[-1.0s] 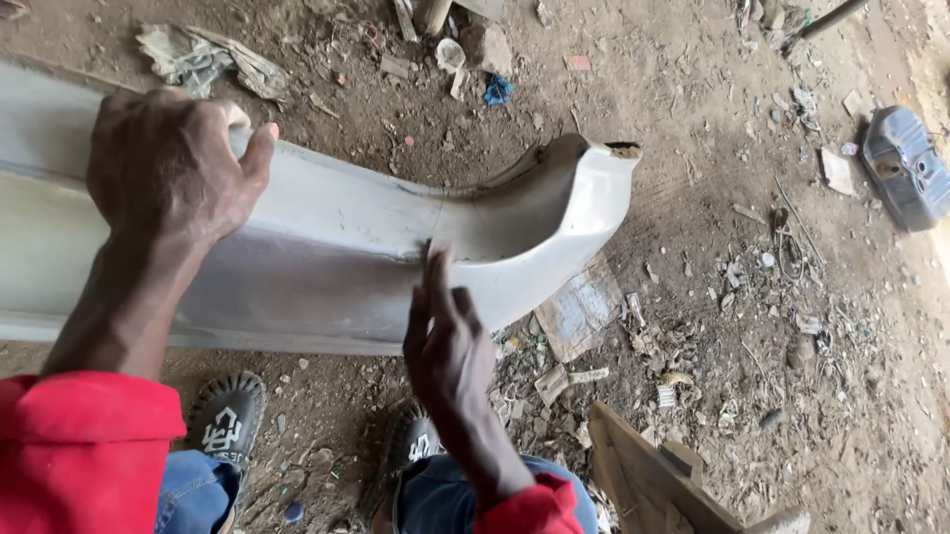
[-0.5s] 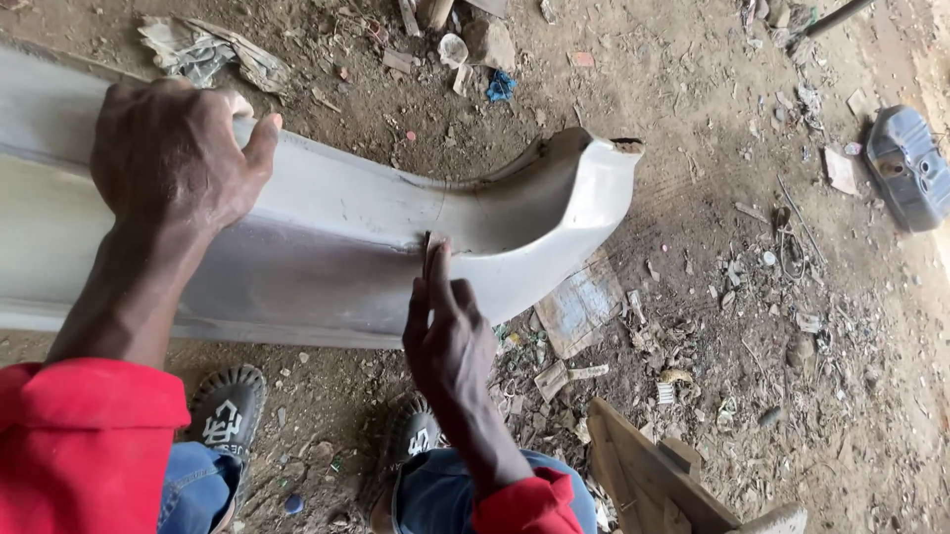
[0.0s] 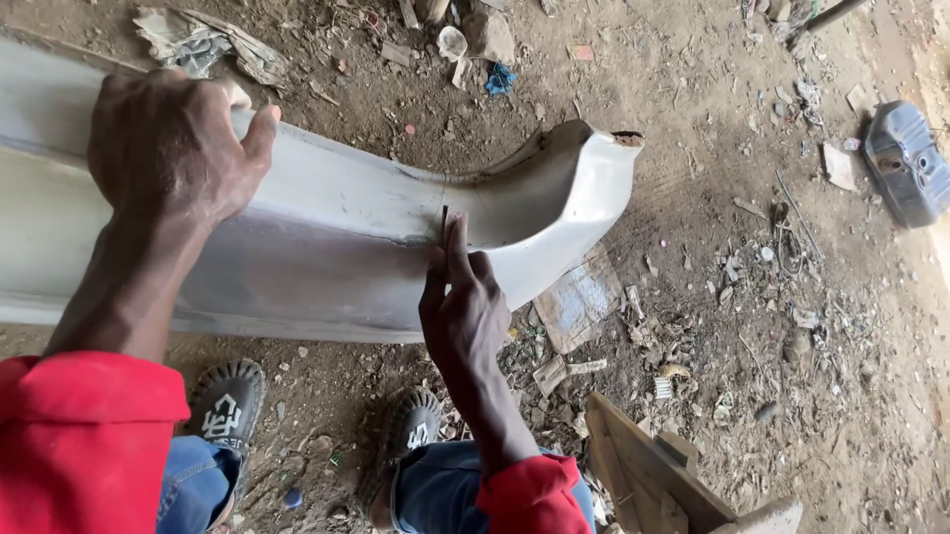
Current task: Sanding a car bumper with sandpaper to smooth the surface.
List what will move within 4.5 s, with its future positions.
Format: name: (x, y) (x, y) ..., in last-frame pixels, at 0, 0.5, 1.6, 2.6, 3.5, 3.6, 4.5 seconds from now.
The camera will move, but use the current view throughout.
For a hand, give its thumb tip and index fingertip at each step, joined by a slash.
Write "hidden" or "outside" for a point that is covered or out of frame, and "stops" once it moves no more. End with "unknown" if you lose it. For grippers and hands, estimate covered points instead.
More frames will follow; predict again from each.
small folded sandpaper: (445, 227) (433, 242) (506, 234) (399, 249) (389, 244) (390, 241) (403, 240)
right hand: (439, 258)/(463, 213) (422, 276)/(450, 228) (505, 257)/(513, 225) (381, 292)/(413, 237) (372, 284)/(398, 228) (375, 282)/(400, 229) (394, 276)/(409, 220)

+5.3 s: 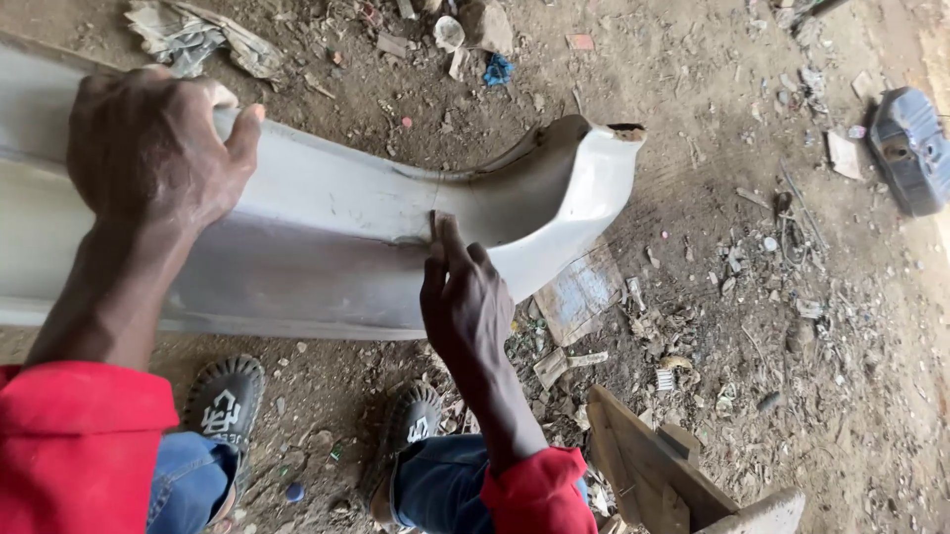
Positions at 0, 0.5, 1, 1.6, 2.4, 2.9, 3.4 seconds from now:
silver car bumper: (330, 236) (326, 237) (327, 236) (328, 237) (294, 276) (282, 269) (291, 263)
small folded sandpaper: (438, 227) (435, 234) (392, 242) (406, 228) (429, 273) (459, 273) (511, 251)
left hand: (256, 112)/(217, 127) (251, 107)/(216, 116) (251, 109)/(218, 108) (252, 110)/(216, 118) (240, 162)/(202, 166) (251, 152)/(208, 169) (251, 147)/(213, 163)
right hand: (438, 243)/(448, 210) (428, 252)/(437, 214) (371, 282)/(402, 227) (396, 258)/(414, 211) (420, 291)/(439, 251) (462, 295)/(467, 240) (505, 274)/(518, 241)

